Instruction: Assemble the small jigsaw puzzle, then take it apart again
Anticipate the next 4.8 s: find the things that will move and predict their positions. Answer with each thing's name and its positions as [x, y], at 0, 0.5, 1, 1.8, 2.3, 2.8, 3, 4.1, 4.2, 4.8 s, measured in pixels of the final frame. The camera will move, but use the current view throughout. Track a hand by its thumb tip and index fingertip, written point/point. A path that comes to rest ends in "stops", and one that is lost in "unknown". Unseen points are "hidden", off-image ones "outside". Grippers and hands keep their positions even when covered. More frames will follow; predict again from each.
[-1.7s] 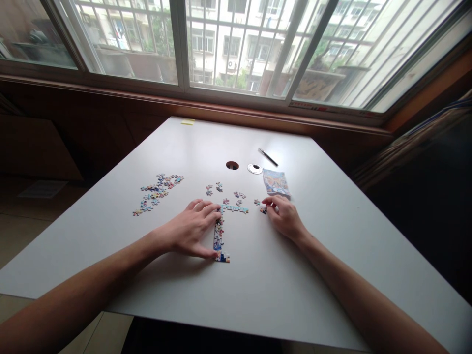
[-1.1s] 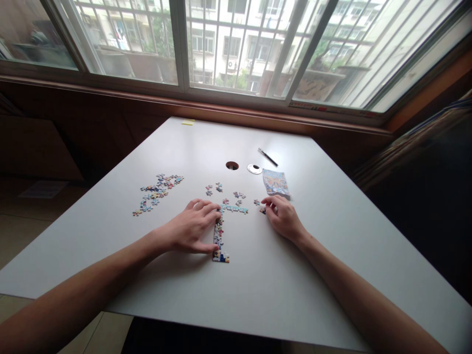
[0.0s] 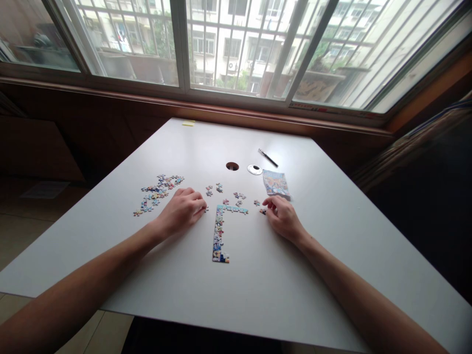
dark navy puzzle piece: [220, 190] [220, 190] [220, 190] [226, 202] [236, 238] [233, 259] stops
left hand: [205, 208]/[205, 212] [203, 209]/[208, 209] [211, 202]/[212, 204] [224, 200]/[226, 203] [233, 234]/[235, 234] [218, 263]/[226, 266] [218, 261]/[224, 266] [218, 260]/[229, 268] stops
right hand: [270, 209]/[265, 207] [276, 209]/[267, 207] [273, 209]/[267, 207] [265, 210]/[265, 209] [244, 243]/[242, 238] [241, 262]/[238, 260] [242, 262]/[239, 259] [265, 211]/[268, 210] [265, 213]/[267, 211] [263, 213]/[266, 215]

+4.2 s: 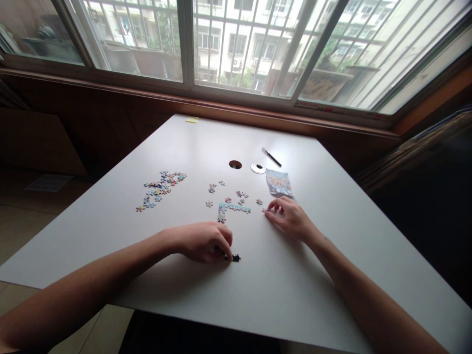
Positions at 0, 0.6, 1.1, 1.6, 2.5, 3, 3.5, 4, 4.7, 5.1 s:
tan and navy puzzle piece: [265, 210] [264, 211] [243, 257] stops
left hand: [219, 257]/[231, 266] [219, 257]/[231, 265] [219, 257]/[232, 265] [220, 257]/[232, 265] [219, 257]/[228, 266] [205, 194]/[211, 195] [206, 201]/[210, 200] [207, 204]/[209, 204] stops
right hand: [267, 212]/[269, 210] [266, 212]/[269, 214] [249, 256]/[245, 256] [247, 260]/[249, 262] [247, 257]/[251, 264] [268, 207]/[265, 202] [264, 210]/[260, 208] [267, 210]/[264, 212] stops

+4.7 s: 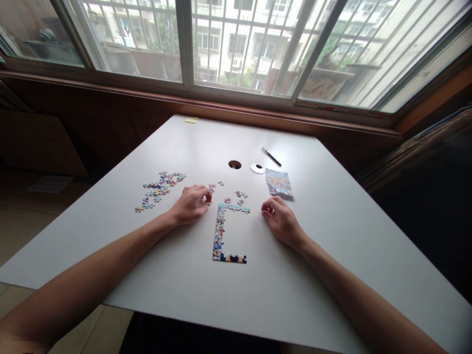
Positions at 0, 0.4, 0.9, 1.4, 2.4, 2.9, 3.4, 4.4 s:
left hand: [204, 205]/[209, 204] [203, 205]/[209, 204] [204, 205]/[209, 205] [205, 204]/[209, 195] [205, 203]/[209, 196] [205, 202]/[210, 196] [197, 199]/[206, 192] [201, 198]/[211, 194]
right hand: [266, 211]/[264, 212] [266, 212]/[264, 213] [266, 212]/[264, 212] [266, 211]/[264, 209] [267, 210]/[265, 207] [269, 208]/[266, 207] [269, 209]/[266, 207] [258, 200]/[252, 198]

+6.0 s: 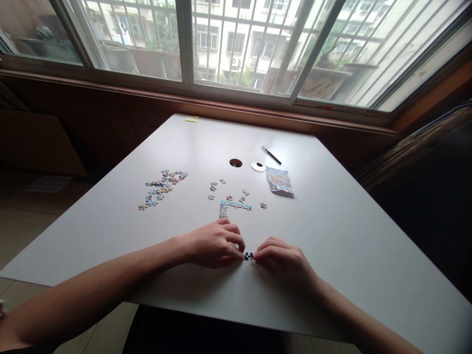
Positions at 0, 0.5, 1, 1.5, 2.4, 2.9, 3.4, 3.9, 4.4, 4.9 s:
left hand: [237, 259]/[242, 263] [236, 259]/[242, 263] [236, 259]/[248, 261] [224, 217]/[229, 218] [204, 194]/[209, 194] [200, 194]/[207, 193] [208, 196]/[211, 194] stops
right hand: [260, 259]/[256, 261] [263, 260]/[254, 261] [263, 264]/[251, 263] [275, 199]/[271, 198] [272, 206]/[266, 203] stops

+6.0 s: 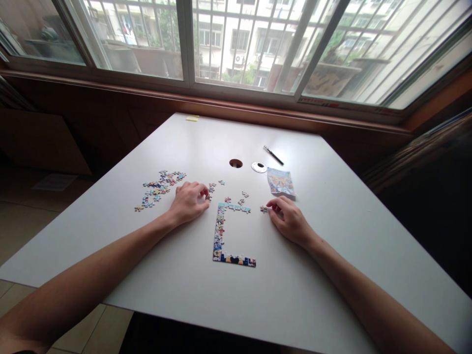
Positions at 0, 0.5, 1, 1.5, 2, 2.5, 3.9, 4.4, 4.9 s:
multicolored puzzle piece: [263, 209] [263, 209] [262, 210] [253, 238] [250, 251] stops
left hand: [207, 200]/[207, 197] [207, 201]/[207, 197] [207, 201]/[208, 198] [207, 201]/[208, 198] [207, 201]/[208, 198] [208, 201]/[208, 198] [207, 201]/[208, 198] [206, 201]/[208, 197] [228, 254]/[237, 257]
right hand: [271, 210]/[268, 208] [272, 210]/[268, 208] [267, 211]/[266, 210] [261, 241]/[258, 239] [257, 257]/[254, 254] [257, 259]/[256, 254] [257, 260]/[255, 254] [257, 257]/[256, 254] [256, 255]/[257, 254]

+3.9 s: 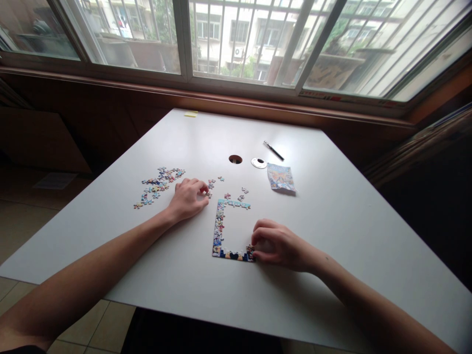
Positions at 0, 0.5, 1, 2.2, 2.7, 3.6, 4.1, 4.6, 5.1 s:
multicolored puzzle piece: [250, 248] [250, 249] [250, 248] [269, 204] stops
red-patterned puzzle piece: [227, 196] [227, 196] [227, 196] [227, 196] [227, 196] [232, 189] [250, 221] [252, 239] [251, 250]
left hand: [206, 197]/[207, 195] [206, 197]/[207, 194] [228, 250]/[237, 253] [239, 279]/[245, 275] [228, 233]/[233, 235] [233, 192]/[236, 189] [255, 223]/[250, 220] [247, 245]/[245, 247] [242, 268]/[242, 266]
right hand: [257, 255]/[255, 249] [256, 252]/[256, 250] [256, 251]/[257, 250] [275, 206]/[273, 207] [275, 205]/[272, 204] [275, 203]/[275, 200] [255, 227]/[255, 224] [259, 243]/[259, 242] [258, 253]/[259, 251]

